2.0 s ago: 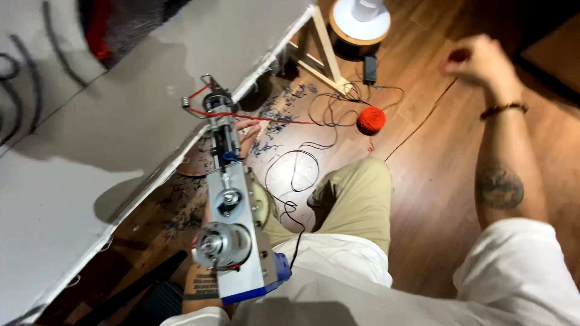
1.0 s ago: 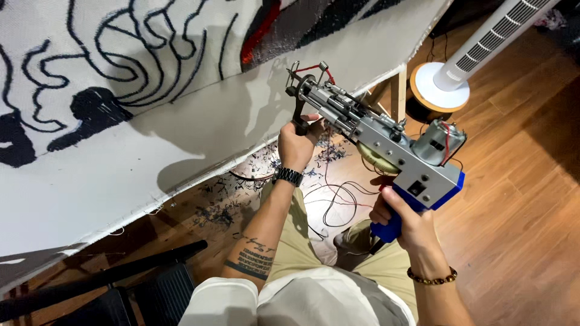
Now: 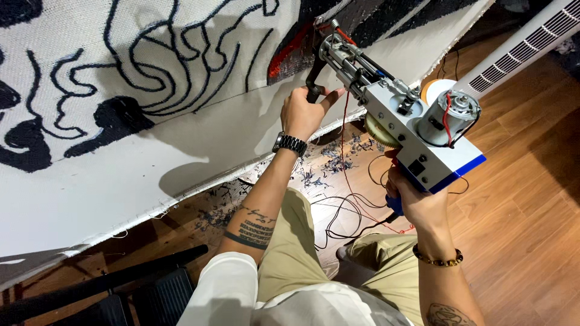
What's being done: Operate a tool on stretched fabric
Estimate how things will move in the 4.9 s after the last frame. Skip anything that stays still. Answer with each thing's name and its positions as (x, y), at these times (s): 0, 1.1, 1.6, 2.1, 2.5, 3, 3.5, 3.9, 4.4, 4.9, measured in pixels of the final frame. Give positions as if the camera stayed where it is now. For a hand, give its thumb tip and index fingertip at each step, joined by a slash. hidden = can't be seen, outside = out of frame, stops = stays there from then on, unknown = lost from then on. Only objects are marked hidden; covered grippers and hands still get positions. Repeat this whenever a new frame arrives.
silver and blue tufting gun: (397, 120) (383, 118) (399, 114) (401, 114) (397, 110) (368, 107) (385, 85) (372, 88) (374, 85) (374, 81)
red yarn strand: (343, 131) (339, 128) (340, 127) (341, 125) (339, 124) (333, 129) (336, 111) (331, 110) stops
left hand: (340, 92)/(329, 96) (334, 94)/(323, 98) (338, 92)/(324, 98) (338, 94)/(324, 99) (337, 91)/(323, 97) (312, 79)/(301, 85) (315, 73)/(304, 78) (304, 67)/(295, 81) (306, 66)/(300, 83) (305, 60)/(302, 75)
right hand: (389, 164)/(389, 182) (385, 170)/(407, 151) (389, 164)/(397, 174) (391, 164)/(398, 172) (387, 161)/(396, 168) (372, 158)/(377, 146) (373, 137)/(375, 132) (359, 145)/(379, 133) (366, 146)/(365, 158) (366, 144)/(368, 156)

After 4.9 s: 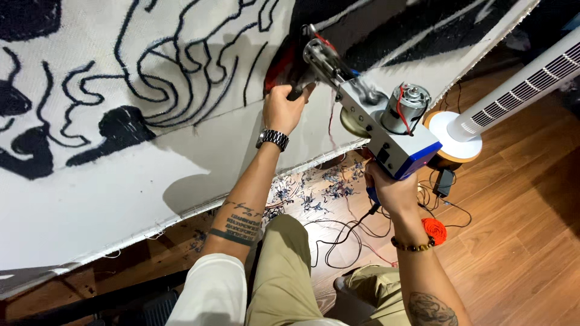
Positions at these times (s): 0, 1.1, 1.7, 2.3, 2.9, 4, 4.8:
silver and blue tufting gun: (373, 110) (410, 126) (430, 150) (419, 143) (407, 133) (379, 107) (385, 99)
red yarn strand: (331, 134) (337, 143) (347, 155) (343, 150) (338, 146) (321, 133) (355, 122)
left hand: (308, 88)/(304, 102) (355, 109)/(353, 119) (370, 125)/(367, 126) (357, 128)/(357, 130) (352, 126)/(351, 129) (344, 100)/(332, 92) (344, 95)/(335, 83)
right hand: (364, 170)/(366, 182) (403, 183)/(412, 192) (422, 212)/(424, 215) (415, 206)/(416, 202) (404, 194)/(405, 192) (372, 162)/(371, 164) (379, 159)/(375, 147)

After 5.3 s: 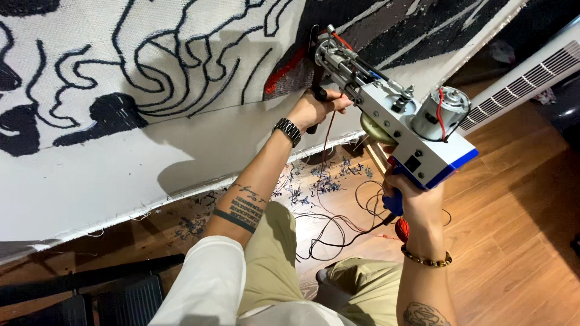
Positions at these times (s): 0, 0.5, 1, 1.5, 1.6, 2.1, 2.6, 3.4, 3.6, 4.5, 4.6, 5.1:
silver and blue tufting gun: (391, 116) (422, 142) (401, 127) (398, 121) (396, 121) (386, 110) (371, 104) (372, 97) (375, 93) (406, 132) (412, 138) (423, 155)
red yarn strand: (329, 131) (343, 145) (334, 140) (332, 139) (332, 139) (329, 130) (322, 124) hidden hidden (350, 134) (349, 138) (351, 152)
left hand: (351, 103)/(349, 99) (362, 125)/(361, 121) (350, 124)/(348, 122) (350, 121)/(348, 119) (350, 121)/(349, 119) (344, 113)/(343, 111) (338, 100)/(334, 91) (340, 89)/(333, 78) (341, 87)/(338, 74) (360, 116)/(359, 113) (361, 122)/(361, 119) (366, 137)/(361, 138)
right hand: (385, 172)/(387, 170) (412, 204)/(411, 192) (398, 189)/(396, 178) (397, 185)/(394, 169) (394, 185)/(394, 170) (384, 172)/(378, 151) (367, 157)/(366, 164) (367, 154)/(365, 162) (368, 151)/(366, 158) (401, 185)/(402, 187) (406, 192)/(410, 191) (417, 210)/(424, 189)

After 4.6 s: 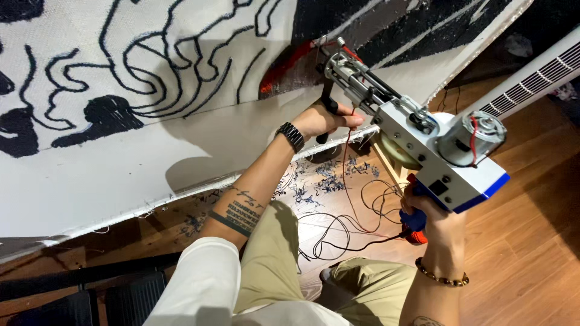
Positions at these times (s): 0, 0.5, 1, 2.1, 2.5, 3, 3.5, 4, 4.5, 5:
silver and blue tufting gun: (412, 138) (424, 156) (427, 161) (410, 142) (402, 133) (392, 116) (376, 102) (370, 106) (380, 101) (398, 113)
red yarn strand: (348, 138) (351, 152) (352, 151) (342, 141) (344, 139) (339, 134) (334, 120) (332, 121) (350, 131) (369, 142)
left hand: (360, 121)/(361, 118) (366, 137)/(361, 138) (367, 141)/(364, 140) (353, 137)/(351, 135) (353, 134)/(351, 124) (351, 123)/(347, 112) (340, 95)/(330, 84) (337, 91)/(327, 82) (341, 91)/(332, 77) (356, 101)/(356, 91)
right hand: (404, 194)/(408, 193) (416, 213)/(424, 191) (420, 216)/(427, 195) (403, 201)/(410, 179) (392, 194)/(394, 197) (390, 179)/(389, 170) (366, 163)/(366, 163) (361, 160)/(360, 148) (370, 158)/(368, 151) (392, 173)/(392, 161)

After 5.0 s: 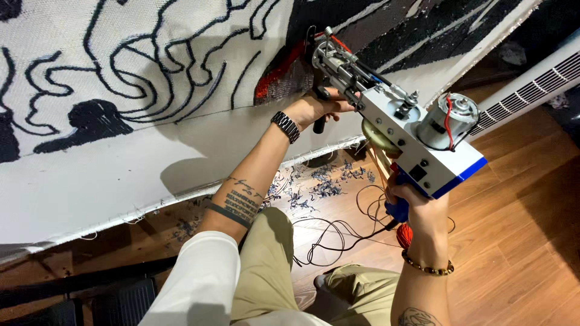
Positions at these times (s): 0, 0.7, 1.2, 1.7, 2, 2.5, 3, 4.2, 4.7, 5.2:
silver and blue tufting gun: (397, 122) (414, 138) (413, 143) (420, 144) (412, 141) (402, 129) (384, 102) (419, 146) (435, 166) (443, 190)
red yarn strand: (366, 149) (379, 163) (372, 167) (365, 151) (359, 150) (351, 144) (353, 124) (379, 151) (381, 165) (379, 185)
left hand: (354, 108)/(354, 98) (359, 120)/(360, 124) (359, 122)/(356, 123) (368, 131)/(370, 131) (363, 132)/(362, 129) (354, 128)/(351, 125) (350, 97)/(347, 97) (367, 120)/(363, 124) (376, 140)/(380, 136) (388, 165)/(387, 157)
right hand: (390, 184)/(391, 172) (410, 205)/(409, 191) (407, 208)/(408, 193) (415, 210)/(417, 207) (407, 205)/(406, 195) (400, 196)/(402, 177) (379, 170)/(378, 150) (410, 212)/(409, 181) (425, 232)/(423, 208) (438, 260)/(432, 241)

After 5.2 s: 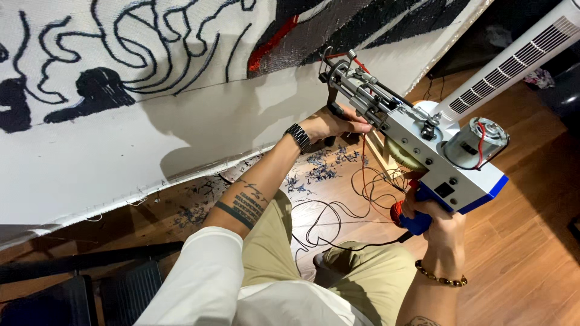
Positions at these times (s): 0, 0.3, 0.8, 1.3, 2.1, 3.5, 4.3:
silver and blue tufting gun: (419, 145) (411, 143) (381, 116) (371, 107) (370, 106) (373, 108) (365, 98)
red yarn strand: (364, 149) (361, 149) (355, 136) (347, 130) (348, 132) (350, 140) (351, 136)
left hand: (371, 129)/(370, 123) (359, 129)/(358, 123) (329, 93)/(323, 97) (325, 90)/(319, 95) (324, 88)/(317, 93) (323, 91)/(316, 95) (321, 85)/(314, 89)
right hand: (414, 203)/(409, 188) (402, 204)/(397, 186) (367, 171)/(369, 159) (365, 162)/(363, 144) (365, 162)/(363, 140) (368, 167)/(367, 148) (358, 155)/(358, 142)

